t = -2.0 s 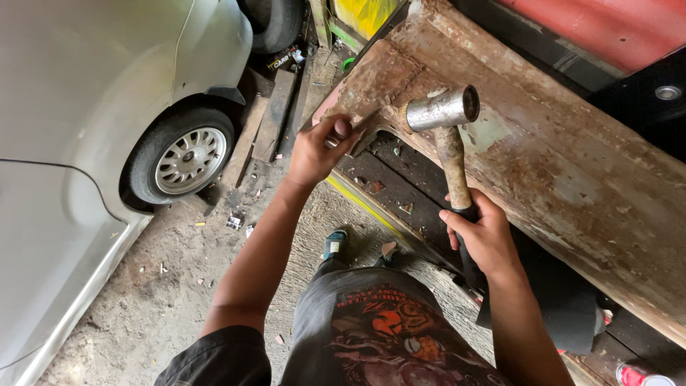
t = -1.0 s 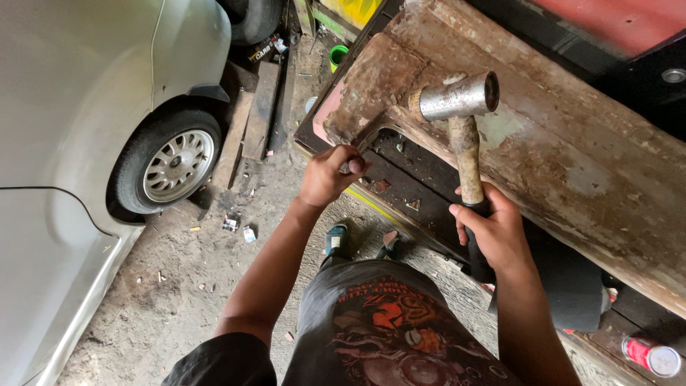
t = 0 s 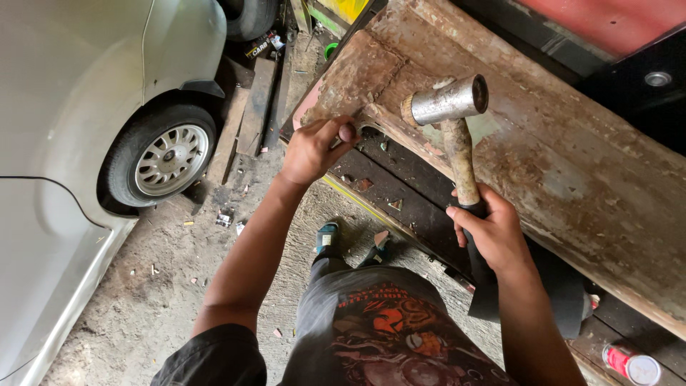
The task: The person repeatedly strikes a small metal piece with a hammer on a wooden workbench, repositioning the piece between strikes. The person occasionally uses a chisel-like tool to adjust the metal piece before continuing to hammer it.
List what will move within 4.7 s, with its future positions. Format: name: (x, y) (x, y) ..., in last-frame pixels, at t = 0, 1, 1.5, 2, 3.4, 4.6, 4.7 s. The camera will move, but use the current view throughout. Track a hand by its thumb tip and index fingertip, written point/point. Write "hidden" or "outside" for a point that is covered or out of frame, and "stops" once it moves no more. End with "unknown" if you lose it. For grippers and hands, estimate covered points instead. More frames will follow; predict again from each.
metal-headed hammer with black grip: (458, 142) (450, 137) (440, 155) (450, 146) (409, 164) (441, 145) (441, 142)
chisel with dark red handle: (344, 134) (356, 127) (356, 134) (338, 133) (325, 163) (280, 111) (281, 109)
left hand: (357, 140)/(349, 119) (363, 134)/(355, 116) (366, 130)/(363, 119) (352, 139)/(341, 126) (339, 161)/(325, 150) (301, 108)/(286, 108) (301, 108)/(287, 107)
right hand: (451, 210)/(452, 195) (443, 206)/(451, 188) (438, 211)/(448, 194) (442, 211)/(447, 198) (422, 220)/(427, 203) (439, 211)/(442, 198) (436, 208)/(439, 194)

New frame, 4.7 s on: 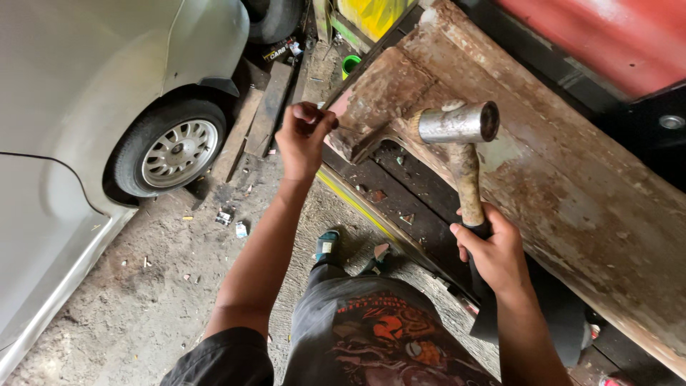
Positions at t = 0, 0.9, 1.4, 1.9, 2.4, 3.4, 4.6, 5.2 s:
metal-headed hammer with black grip: (464, 163) (438, 121) (449, 119) (447, 120) (442, 117) (456, 88) (468, 145) (494, 131)
chisel with dark red handle: (310, 116) (332, 80) (346, 86) (345, 88) (345, 88) (381, 83) (407, 89) (404, 92)
left hand: (330, 117)/(316, 114) (352, 90)/(333, 81) (363, 95)/(351, 79) (363, 95)/(349, 81) (363, 97)/(352, 84) (381, 97)/(380, 84) (404, 105)/(404, 90) (396, 105)/(399, 91)
right hand: (455, 227)/(458, 214) (416, 183)/(424, 172) (420, 179)/(429, 167) (421, 182)/(429, 170) (415, 179)/(423, 166) (421, 151)/(439, 142) (450, 209)/(468, 195) (447, 179)/(450, 160)

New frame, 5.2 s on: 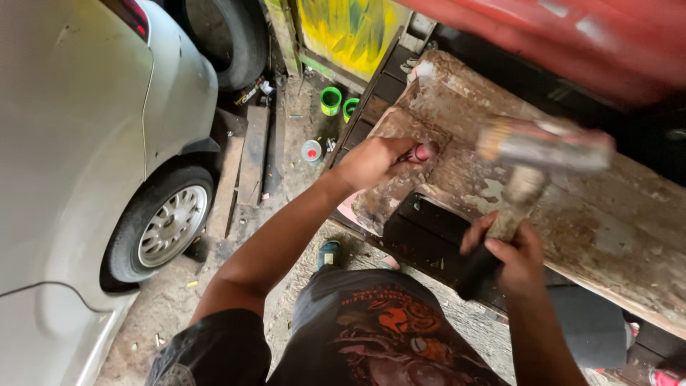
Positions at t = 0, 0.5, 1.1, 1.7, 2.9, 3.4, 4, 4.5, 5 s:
metal-headed hammer with black grip: (524, 187) (522, 174) (509, 182) (476, 187) (512, 185) (507, 179) (458, 177) (468, 173) (478, 156)
chisel with dark red handle: (419, 154) (419, 154) (414, 154) (402, 161) (380, 143) (387, 148) (397, 156) (394, 151) (381, 140)
left hand: (414, 169)/(413, 154) (416, 171)/(415, 155) (411, 171)/(414, 151) (405, 170)/(404, 160) (388, 161)/(388, 141) (394, 166)/(395, 147) (405, 174)/(404, 154) (394, 166)/(394, 151) (389, 156)/(385, 137)
right hand: (485, 240)/(484, 220) (507, 198)/(497, 203) (498, 208)/(494, 212) (475, 211)/(477, 222) (500, 206)/(487, 214) (494, 205)/(485, 211) (457, 206)/(473, 210) (454, 199)/(463, 206) (472, 183)/(472, 198)

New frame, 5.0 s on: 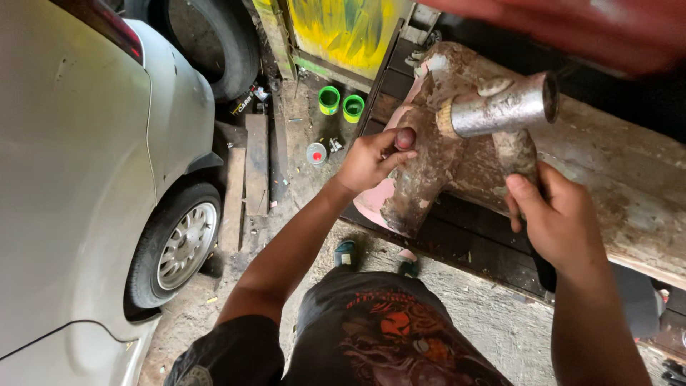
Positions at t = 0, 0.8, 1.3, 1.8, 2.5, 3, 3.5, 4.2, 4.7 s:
metal-headed hammer with black grip: (514, 150) (513, 172) (507, 187) (488, 192) (497, 215) (500, 226) (480, 227) (467, 250) (490, 251)
chisel with dark red handle: (402, 140) (372, 154) (368, 170) (358, 193) (370, 191) (380, 191) (389, 196) (401, 209) (411, 206)
left hand: (412, 156)/(406, 137) (387, 163)/(381, 156) (384, 179)/(375, 176) (371, 202)/(362, 194) (388, 198)/(367, 194) (398, 203)/(381, 197) (397, 213)/(394, 197) (411, 224)/(418, 196) (412, 223)/(418, 193)
right hand: (512, 178)/(511, 193) (511, 198)/(505, 212) (505, 211)/(495, 221) (486, 215)/(479, 225) (498, 240)/(488, 245) (498, 249)/(488, 255) (475, 252)/(467, 264) (465, 279)/(483, 284) (475, 276)/(478, 282)

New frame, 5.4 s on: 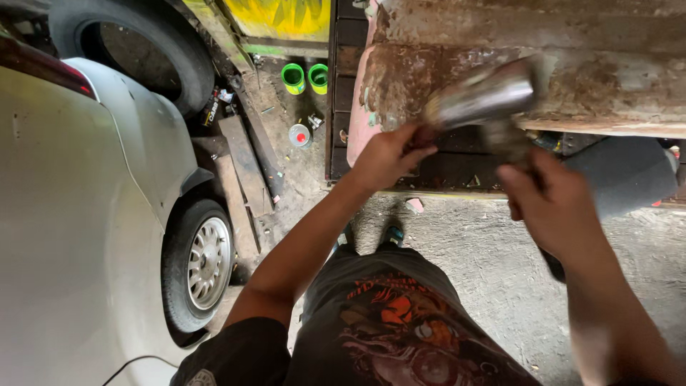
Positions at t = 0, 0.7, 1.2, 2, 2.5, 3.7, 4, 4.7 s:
metal-headed hammer with black grip: (504, 139) (530, 141) (526, 141) (527, 119) (538, 89) (499, 101) (571, 98) (554, 175)
chisel with dark red handle: (420, 137) (430, 136) (417, 134) (435, 125) (437, 121) (439, 138) (417, 127) (376, 136)
left hand: (428, 152)/(422, 125) (439, 154)/(430, 134) (424, 153)/(415, 126) (442, 139)/(435, 119) (443, 139)/(436, 114) (450, 151)/(441, 133) (427, 143)/(415, 129) (393, 141)/(386, 122)
right hand: (504, 171)/(504, 172) (536, 179)/(536, 178) (528, 173)/(526, 183) (529, 156)/(537, 161) (558, 116)/(564, 137) (519, 116)/(523, 133) (587, 124)/(565, 145) (551, 196)/(539, 203)

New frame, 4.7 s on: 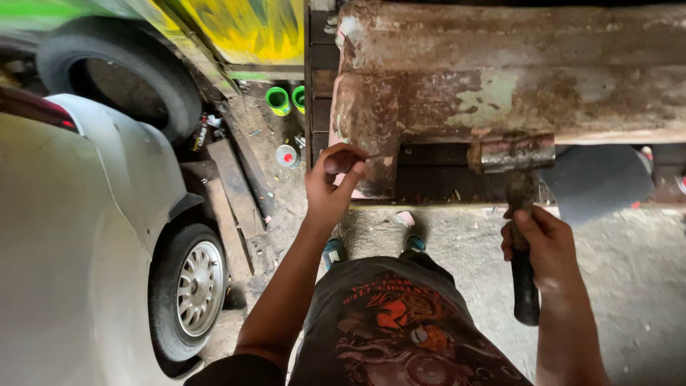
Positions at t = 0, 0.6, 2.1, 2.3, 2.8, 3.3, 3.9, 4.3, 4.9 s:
metal-headed hammer with black grip: (520, 191) (518, 172) (499, 181) (490, 183) (482, 178) (466, 157) (483, 130) (491, 130) (489, 137)
chisel with dark red handle: (343, 162) (347, 208) (390, 237) (395, 238) (396, 228) (388, 186) (378, 188) (372, 192) (385, 187)
left hand: (360, 166)/(352, 148) (360, 197)/(350, 187) (407, 217)/(388, 216) (411, 214)/(390, 212) (405, 203)/(390, 214) (404, 176)/(383, 168) (390, 187)/(374, 178) (383, 192)/(360, 183) (393, 189)/(379, 177)
right hand: (519, 211)/(509, 218) (526, 190)/(519, 197) (512, 197)/(510, 205) (505, 200)/(503, 207) (494, 197)/(492, 201) (482, 180)/(482, 178) (499, 156)/(491, 155) (507, 155)/(497, 154) (506, 161)/(499, 160)

